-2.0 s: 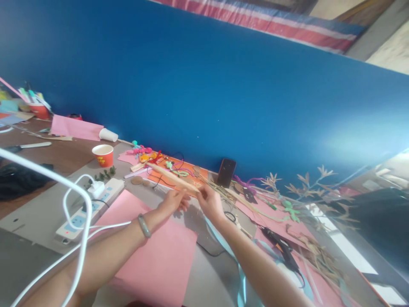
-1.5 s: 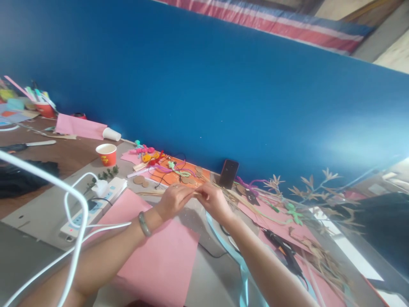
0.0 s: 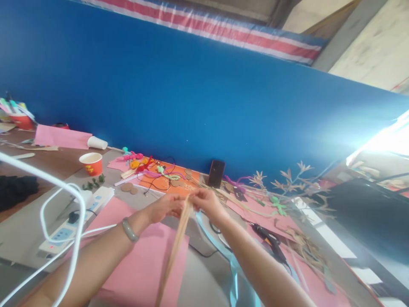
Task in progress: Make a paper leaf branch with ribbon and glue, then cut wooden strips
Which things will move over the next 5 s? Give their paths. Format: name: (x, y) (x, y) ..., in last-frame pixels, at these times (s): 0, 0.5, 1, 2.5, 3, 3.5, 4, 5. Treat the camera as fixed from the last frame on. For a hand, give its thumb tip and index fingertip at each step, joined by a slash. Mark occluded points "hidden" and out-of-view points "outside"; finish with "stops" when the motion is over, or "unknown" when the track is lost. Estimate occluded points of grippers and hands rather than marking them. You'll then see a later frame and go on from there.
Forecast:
dried tan husk strip: (177, 243) (153, 242) (152, 242) (153, 239) (143, 234) (160, 246) (165, 244) (157, 238)
black-handled scissors: (215, 227) (215, 227) (215, 227) (215, 227) (215, 227) (215, 227) (215, 227) (212, 215)
left hand: (184, 199)/(185, 203) (185, 202)/(183, 210) (182, 196)/(182, 210) (180, 189)/(185, 197) (175, 187)/(174, 197) (181, 194)/(179, 201) (186, 204)/(182, 203) (184, 204)/(179, 206)
right hand: (190, 196)/(192, 196) (182, 206)/(186, 205) (183, 205)/(187, 208) (176, 198)/(176, 205) (175, 210)/(169, 192) (171, 204)/(179, 202) (181, 196)/(186, 201) (220, 223)/(218, 216)

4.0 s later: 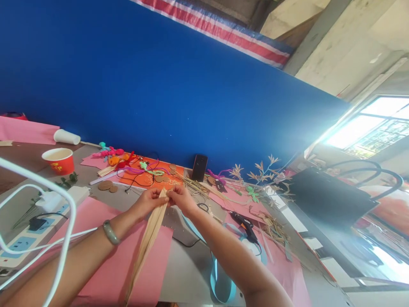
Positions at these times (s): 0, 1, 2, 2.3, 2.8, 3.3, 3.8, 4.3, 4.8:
dried tan husk strip: (148, 239) (140, 234) (137, 234) (137, 234) (137, 235) (135, 235) (133, 237) (132, 239) (149, 233)
black-handled scissors: (203, 207) (195, 207) (187, 206) (183, 205) (180, 205) (176, 204) (175, 206) (176, 205) (170, 186)
left hand: (169, 197)/(166, 198) (167, 198)/(162, 201) (168, 196)/(162, 201) (168, 197)/(163, 201) (167, 198)/(161, 202) (167, 198)/(163, 202) (168, 202)/(166, 206) (168, 203)/(165, 205) (157, 188)/(153, 193)
right hand: (164, 190)/(170, 195) (203, 213)/(201, 206) (186, 216)/(196, 213) (181, 216)/(194, 212) (177, 215)/(191, 211) (175, 214)/(190, 212) (171, 215)/(186, 213) (174, 212)/(189, 212) (167, 193)/(172, 192)

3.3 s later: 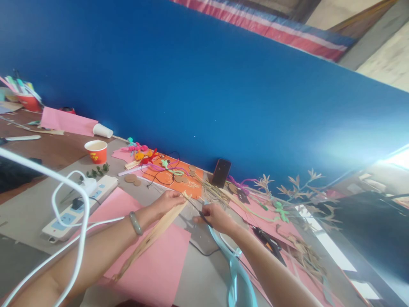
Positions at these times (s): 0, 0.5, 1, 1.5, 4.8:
dried tan husk strip: (154, 232) (151, 233) (151, 235) (166, 232) (174, 239)
black-handled scissors: (198, 210) (197, 211) (198, 211) (192, 190) hidden
left hand: (187, 201)/(182, 204) (188, 205)/(185, 209) (188, 206)/(184, 207) (177, 189)/(173, 193) (181, 196)/(177, 198)
right hand: (194, 218)/(209, 220) (189, 219)/(205, 220) (193, 217)/(208, 220) (186, 195)/(191, 194) unknown

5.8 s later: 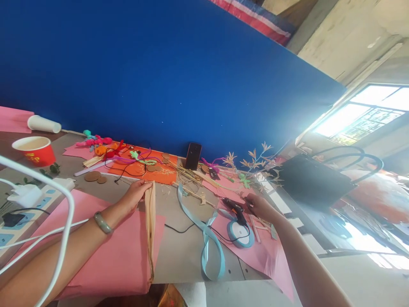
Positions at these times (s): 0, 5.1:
black-handled scissors: (248, 203) (251, 173)
right hand: (248, 206)/(249, 205) (245, 175)/(248, 176)

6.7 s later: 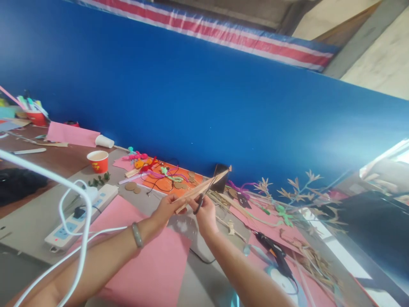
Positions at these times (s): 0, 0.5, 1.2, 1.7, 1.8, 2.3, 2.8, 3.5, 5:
dried tan husk strip: (199, 189) (194, 187) (190, 188) (188, 189) (187, 187) (191, 185) (193, 189) (193, 191) (194, 196)
black-handled scissors: (201, 200) (199, 202) (203, 202) (202, 203) (203, 207) (204, 217) (197, 213) (197, 213) (199, 217)
left hand: (185, 199)/(182, 204) (189, 204)/(188, 204) (186, 200)/(185, 204) (186, 208)/(181, 204) (185, 206)/(180, 201) (186, 205)/(181, 202) (187, 207)/(182, 206) (186, 208)/(183, 207) (188, 214)/(191, 200)
right hand: (188, 199)/(196, 203) (190, 202)/(195, 201) (192, 201)/(200, 202) (190, 205)/(198, 205) (194, 210)/(201, 209) (198, 223)/(211, 227) (192, 222)/(207, 229) (194, 223)/(208, 229) (198, 228)/(213, 234)

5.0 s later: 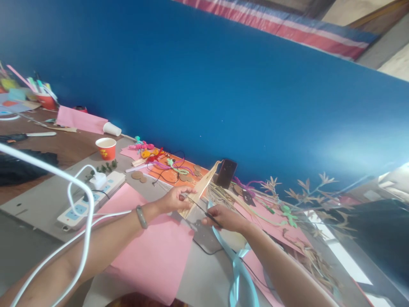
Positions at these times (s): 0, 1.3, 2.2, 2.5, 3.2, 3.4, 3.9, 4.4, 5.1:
black-handled scissors: (204, 211) (203, 211) (203, 214) (211, 209) (219, 197) (215, 196) (206, 193) (204, 194) (203, 197)
left hand: (194, 207)/(196, 193) (195, 208)/(196, 192) (194, 210)/(196, 193) (195, 206)/(195, 189) (192, 193)/(188, 187) (194, 196)/(191, 190) (196, 201)/(193, 193) (195, 204)/(197, 195) (192, 204)/(195, 197)
right hand: (203, 220)/(217, 227) (201, 222)/(215, 228) (202, 223)/(216, 229) (199, 216)/(208, 217) (204, 199)/(210, 202) (202, 192)/(207, 197) (199, 194)/(203, 194) (197, 196)/(201, 197) (195, 197)/(199, 199)

